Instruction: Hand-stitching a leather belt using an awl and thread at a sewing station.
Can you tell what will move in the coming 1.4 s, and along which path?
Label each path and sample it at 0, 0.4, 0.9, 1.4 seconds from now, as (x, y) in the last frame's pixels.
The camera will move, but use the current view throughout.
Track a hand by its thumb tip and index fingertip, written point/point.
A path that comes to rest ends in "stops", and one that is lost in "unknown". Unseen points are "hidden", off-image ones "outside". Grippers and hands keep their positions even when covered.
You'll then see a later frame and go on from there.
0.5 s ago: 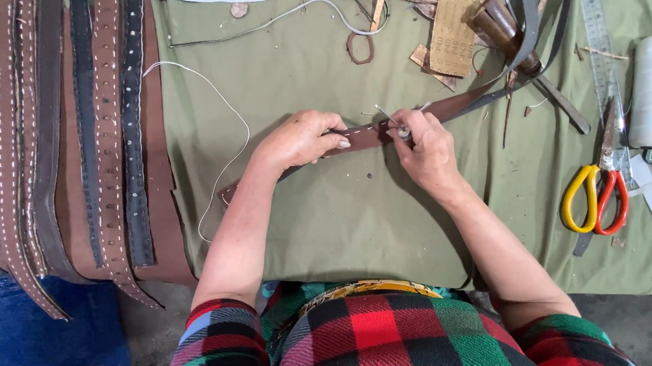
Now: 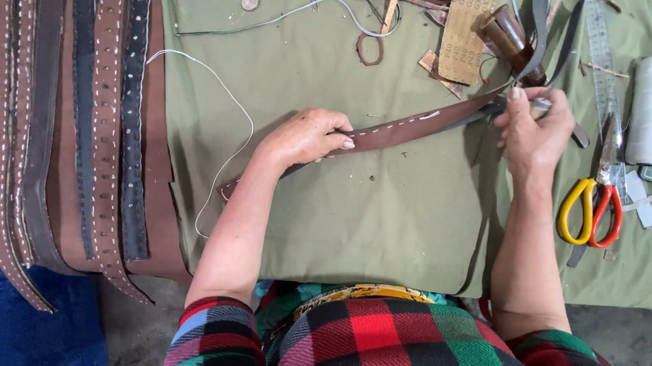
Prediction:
brown leather belt with partial white stitching: (428, 121) (435, 121) (445, 119) (444, 117)
wooden-handled awl: (538, 105) (503, 108) (527, 107) (532, 104)
left hand: (347, 143)/(346, 147) (349, 143)/(349, 147) (338, 178)/(339, 163) (244, 182)/(243, 188)
right hand: (516, 89)/(520, 95) (479, 105)/(506, 76) (496, 97)/(546, 73) (500, 92)/(546, 72)

